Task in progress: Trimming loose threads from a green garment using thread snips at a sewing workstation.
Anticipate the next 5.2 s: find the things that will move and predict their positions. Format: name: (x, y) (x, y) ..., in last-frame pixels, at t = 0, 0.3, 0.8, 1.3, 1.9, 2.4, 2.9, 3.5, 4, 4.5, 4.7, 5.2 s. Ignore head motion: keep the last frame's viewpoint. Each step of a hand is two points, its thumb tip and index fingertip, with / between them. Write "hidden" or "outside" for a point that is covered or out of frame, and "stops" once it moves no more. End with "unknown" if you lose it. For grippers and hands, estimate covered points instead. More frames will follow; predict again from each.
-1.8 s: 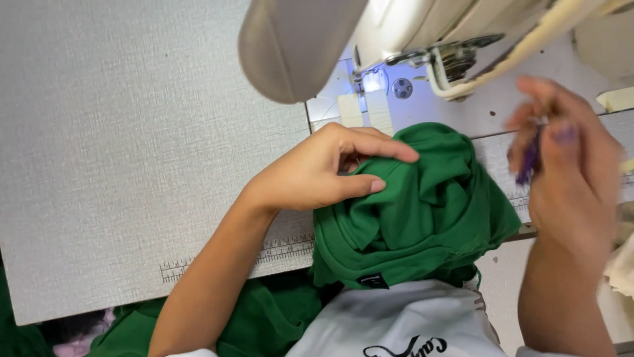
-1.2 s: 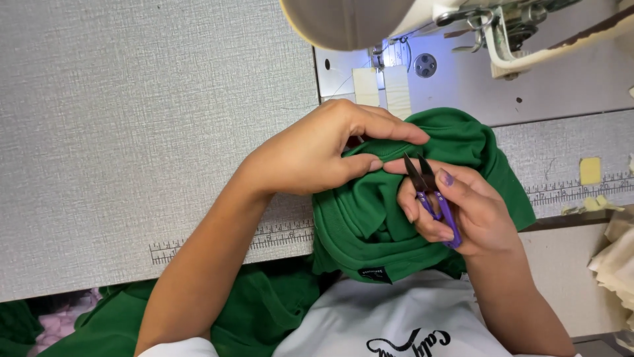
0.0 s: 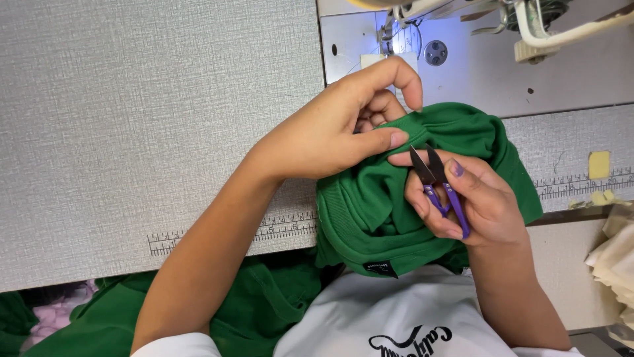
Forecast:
purple thread snips: (439, 190) (442, 192) (440, 189) (443, 190) (440, 192) (438, 191) (440, 190) (447, 184) (447, 200) stops
left hand: (406, 136)/(412, 113) (406, 133)/(402, 106) (405, 132)/(398, 105) (404, 139)/(394, 114) (403, 142)/(393, 111) (400, 139)/(391, 109) (407, 141)/(390, 110) (411, 143)/(394, 109) (412, 144)/(399, 103) stops
right hand: (449, 168)/(396, 156) (450, 167)/(397, 158) (447, 163)/(395, 158) (452, 160)/(401, 159) (451, 166)/(400, 172) (448, 162)/(399, 172) (449, 164)/(401, 169) (446, 155)/(426, 179) (456, 172)/(419, 194) (456, 168)/(420, 191) (457, 167)/(420, 191) (456, 161)/(418, 189)

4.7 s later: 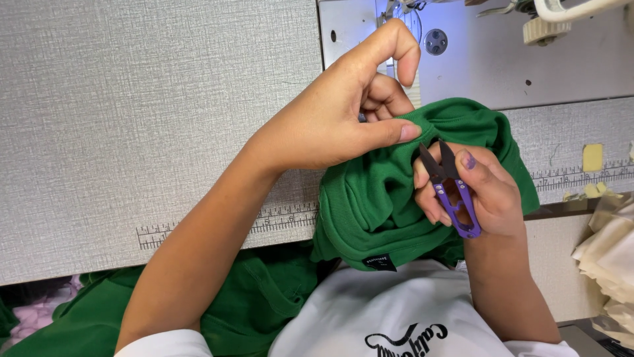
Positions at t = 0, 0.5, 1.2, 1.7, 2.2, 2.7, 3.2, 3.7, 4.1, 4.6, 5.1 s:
left hand: (416, 129)/(401, 86) (416, 129)/(400, 86) (419, 131)/(399, 91) (416, 130)/(398, 91) (416, 127)/(394, 89) (418, 134)/(399, 98) (419, 134)/(395, 94) (419, 132)/(395, 92) (418, 131)/(402, 97) (413, 132)/(399, 95) (411, 137)/(401, 101)
right hand: (461, 156)/(421, 182) (459, 150)/(419, 180) (458, 161)/(415, 184) (456, 155)/(415, 180) (457, 152)/(415, 180) (472, 169)/(432, 177) (455, 160)/(415, 184) (455, 156)/(414, 180) (465, 152)/(422, 174) (463, 154)/(420, 177) (468, 145)/(426, 165)

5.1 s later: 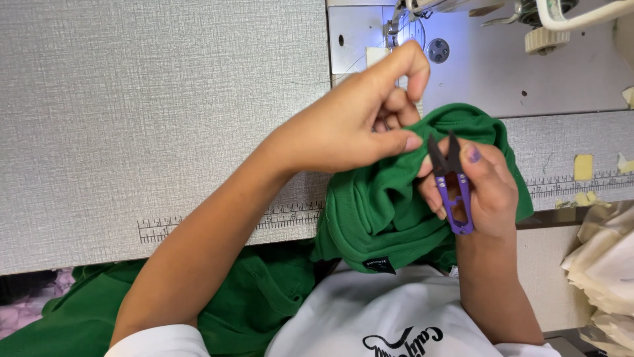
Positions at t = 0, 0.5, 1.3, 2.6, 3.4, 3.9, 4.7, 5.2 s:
purple thread snips: (452, 182) (453, 196) (450, 191) stops
right hand: (469, 147)/(428, 167) (463, 161)/(421, 186) (457, 152)/(418, 181) (466, 154)/(423, 177) (461, 147)/(420, 178) (466, 158)/(421, 176) (465, 159)/(422, 175) (465, 154)/(422, 172)

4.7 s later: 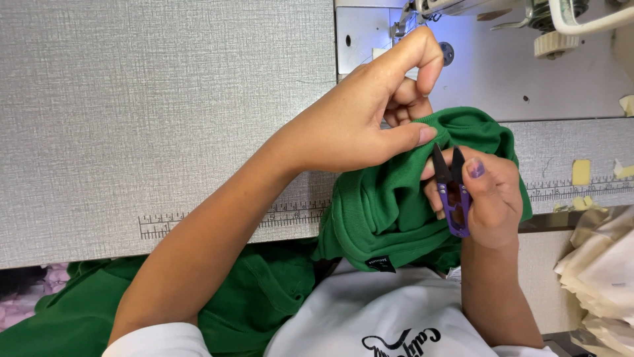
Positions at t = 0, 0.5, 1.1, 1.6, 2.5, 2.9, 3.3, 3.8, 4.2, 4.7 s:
purple thread snips: (453, 190) (454, 189) (456, 203) (465, 198) (469, 191) (455, 208) (459, 204) stops
left hand: (424, 129)/(413, 95) (423, 129)/(414, 96) (436, 138)/(424, 90) (437, 137)/(429, 90) (424, 142)/(432, 94) (429, 143)/(426, 91) stops
right hand: (471, 160)/(427, 175) (472, 155)/(427, 173) (470, 167)/(424, 192) (478, 158)/(431, 185) (485, 156)/(438, 177) (466, 169)/(421, 196) (472, 164)/(424, 193) (479, 169)/(429, 197) stops

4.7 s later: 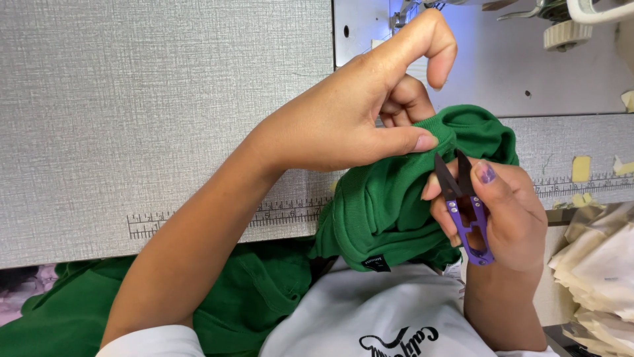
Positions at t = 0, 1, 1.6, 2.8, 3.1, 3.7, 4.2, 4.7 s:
purple thread snips: (464, 205) (459, 202) (447, 183) (460, 200) stops
right hand: (479, 163)/(428, 192) (482, 172)/(429, 184) (456, 190)/(438, 178) (481, 172)/(427, 181) (478, 175)/(429, 181) (478, 169)/(425, 189) (477, 165)/(425, 189) (479, 162)/(425, 185)

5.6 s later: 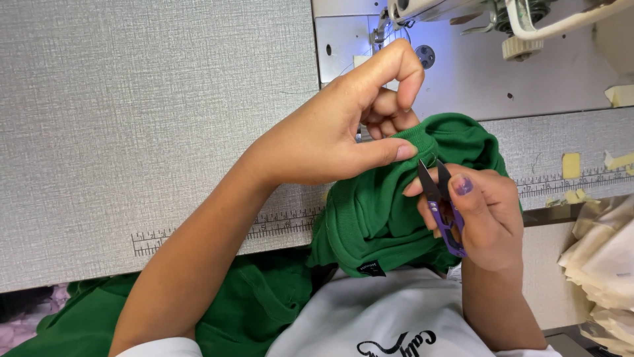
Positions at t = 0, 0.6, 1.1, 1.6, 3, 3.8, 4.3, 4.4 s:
green T-shirt with black neck label: (403, 196) (405, 197) (404, 199) (405, 197) (404, 198) (410, 200) (442, 213) (447, 211)
purple thread snips: (442, 207) (439, 205) (443, 213) (445, 209) (447, 208) (438, 200) (437, 196) (433, 185)
right hand: (457, 178)/(412, 191) (455, 185)/(408, 193) (464, 185)/(415, 196) (461, 173)/(414, 195) (461, 171)/(415, 195) (457, 185)/(414, 187) (457, 181)/(406, 188) (451, 191)/(396, 197)

